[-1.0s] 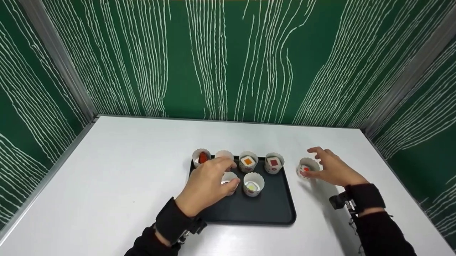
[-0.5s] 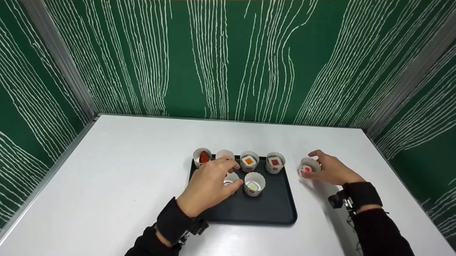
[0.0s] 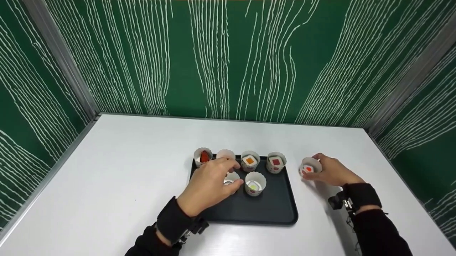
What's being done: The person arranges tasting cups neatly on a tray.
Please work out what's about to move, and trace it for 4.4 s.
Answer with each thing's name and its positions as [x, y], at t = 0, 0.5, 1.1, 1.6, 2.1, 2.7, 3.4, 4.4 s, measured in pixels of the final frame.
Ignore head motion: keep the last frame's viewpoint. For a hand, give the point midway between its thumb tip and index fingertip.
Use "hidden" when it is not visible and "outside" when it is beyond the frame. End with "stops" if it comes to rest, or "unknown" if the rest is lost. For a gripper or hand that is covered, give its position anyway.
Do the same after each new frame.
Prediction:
white paper cup with red-centered sushi piece: [310, 168] [312, 169] [313, 169] [311, 170] [307, 170] [298, 174] [288, 177] [282, 175]
left hand: [249, 174] [251, 174] [260, 170] [270, 167] [279, 172] [291, 170] [295, 175] [299, 174]
right hand: [316, 168] [317, 168] [318, 170] [315, 170] [310, 172] [299, 176] [293, 178] [303, 180]

